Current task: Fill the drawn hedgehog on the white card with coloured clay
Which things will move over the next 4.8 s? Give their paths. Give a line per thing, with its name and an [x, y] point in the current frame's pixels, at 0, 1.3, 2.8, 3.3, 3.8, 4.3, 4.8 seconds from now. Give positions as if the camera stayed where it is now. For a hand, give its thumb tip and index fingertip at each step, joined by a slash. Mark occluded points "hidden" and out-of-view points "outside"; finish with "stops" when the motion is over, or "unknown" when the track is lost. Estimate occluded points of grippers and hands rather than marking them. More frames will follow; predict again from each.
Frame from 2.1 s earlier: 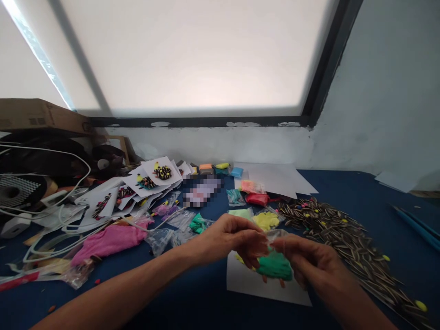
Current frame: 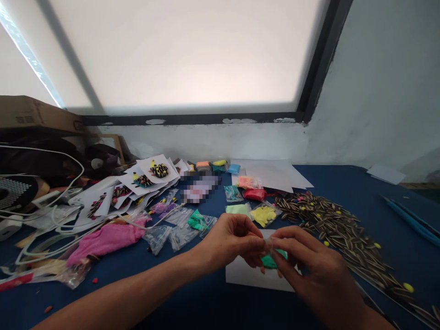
small clear plastic bag of orange-brown clay: [268, 244] [269, 246] [264, 230] [266, 238] [259, 219] [263, 196] [263, 190]
tiny ball of orange-brown clay: hidden hidden hidden hidden [312, 235] [321, 229] [307, 219]
left hand: [277, 242]/[263, 241] [277, 239]/[262, 233] [258, 224]/[258, 221] [265, 225]/[254, 224] [256, 218]/[249, 211] [263, 191]/[251, 202] [269, 193]/[265, 180]
right hand: [274, 249]/[266, 249] [280, 247]/[273, 248] [296, 225]/[283, 223] [277, 245]/[281, 259] [308, 231]/[301, 234] [314, 219]/[314, 233] [311, 216]/[297, 213]

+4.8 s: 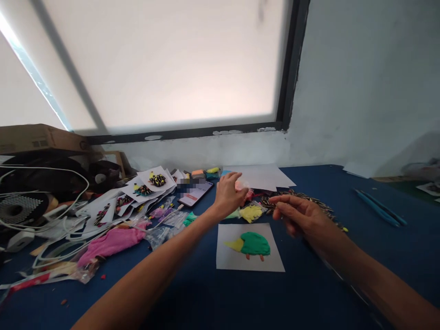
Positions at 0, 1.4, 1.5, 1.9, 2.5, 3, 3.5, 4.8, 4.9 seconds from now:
left hand: [251, 190]/[248, 179] [260, 203]/[256, 207] [255, 195]/[248, 205] [251, 206]/[254, 203] [256, 199]/[246, 217] [260, 206]/[254, 221] [261, 205]/[252, 222] [263, 212]/[262, 223] [263, 208]/[258, 226]
right hand: [276, 202]/[270, 202] [276, 210]/[276, 210] [271, 208]/[272, 211] [269, 204]/[278, 216] [273, 202]/[277, 207] [274, 200]/[280, 216] [274, 206]/[276, 207] [273, 203]/[277, 213] [273, 203]/[276, 213]

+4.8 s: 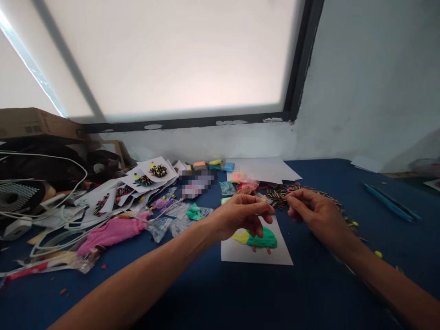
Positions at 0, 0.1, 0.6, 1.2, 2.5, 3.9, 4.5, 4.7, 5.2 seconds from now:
tiny ball of orange-brown clay: [287, 197] [286, 198] [270, 212] [272, 211] [275, 210] [283, 200] [282, 202] [278, 204] hidden
left hand: [275, 203]/[272, 216] [274, 200]/[268, 219] [272, 202]/[269, 220] [274, 210]/[271, 221] [269, 194]/[265, 204] [257, 191]/[250, 198] [249, 193]/[245, 201] [245, 200]/[245, 205] [242, 184]/[240, 191]
right hand: [283, 195]/[287, 206] [284, 195]/[286, 206] [271, 213]/[268, 212] [273, 212]/[269, 215] [274, 208]/[275, 217] [279, 198]/[284, 217] [278, 200]/[285, 216] [274, 201]/[278, 208] [251, 180]/[252, 175]

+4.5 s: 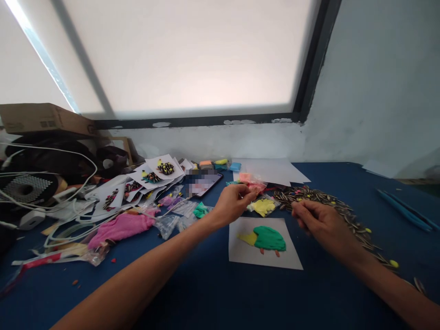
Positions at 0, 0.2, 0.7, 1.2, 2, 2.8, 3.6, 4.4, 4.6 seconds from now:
small clear plastic bag of orange-brown clay: [255, 188] [253, 189] [252, 188] [254, 191] [247, 197] [249, 203] [254, 207] stops
left hand: [258, 194]/[254, 203] [253, 202]/[253, 206] [251, 185]/[248, 192] [244, 179]/[243, 185] [242, 171]/[240, 182] [252, 175]/[248, 187] [252, 188]/[252, 193] [254, 191]/[252, 197] [253, 192]/[252, 196]
right hand: [290, 203]/[296, 220] [285, 204]/[288, 211] [259, 181]/[260, 176] [266, 187]/[266, 180] [260, 200]/[256, 203] [259, 207]/[252, 210] [258, 209]/[253, 213] [257, 211]/[259, 219] [258, 209]/[260, 221]

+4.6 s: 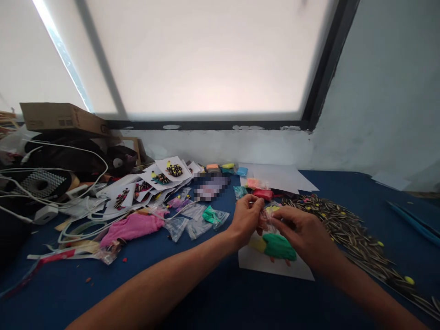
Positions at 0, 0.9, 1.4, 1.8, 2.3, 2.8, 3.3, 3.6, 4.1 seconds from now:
small clear plastic bag of orange-brown clay: [267, 217] [267, 217] [278, 208] [269, 196] [264, 195] stops
tiny ball of orange-brown clay: hidden hidden hidden hidden [287, 207] [275, 219] hidden hidden hidden
left hand: [263, 199]/[262, 203] [266, 195]/[261, 202] [264, 184]/[258, 196] [269, 183]/[265, 202] [283, 200]/[283, 218] [262, 219]/[267, 223] [248, 229]/[255, 229] stops
right hand: [270, 217]/[272, 229] [270, 214]/[278, 214] [286, 200]/[285, 195] [275, 192]/[275, 185] [287, 207]/[287, 208] [277, 221]/[271, 223] [251, 237]/[247, 242] [247, 236]/[243, 239] [256, 242]/[241, 238]

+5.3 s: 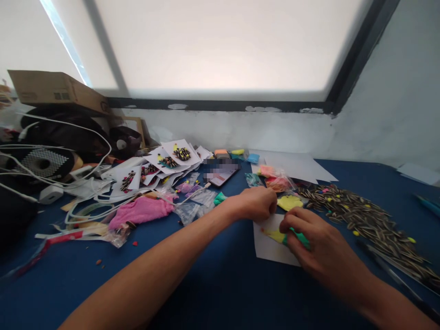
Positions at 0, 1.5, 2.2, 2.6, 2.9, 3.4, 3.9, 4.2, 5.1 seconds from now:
left hand: [265, 216]/[272, 218] [263, 214]/[271, 218] [262, 222]/[270, 212] [262, 246]/[270, 217] [261, 245]/[270, 217] [262, 245]/[271, 218] [262, 246]/[272, 219] [263, 245]/[271, 219] [265, 247]/[276, 237]
right hand: [287, 229]/[280, 236] [282, 229]/[277, 235] [289, 231]/[285, 239] [283, 230]/[291, 247] [279, 234]/[278, 242] [272, 232]/[270, 240] [277, 224]/[278, 237] [287, 219]/[283, 221] [288, 238]/[272, 241]

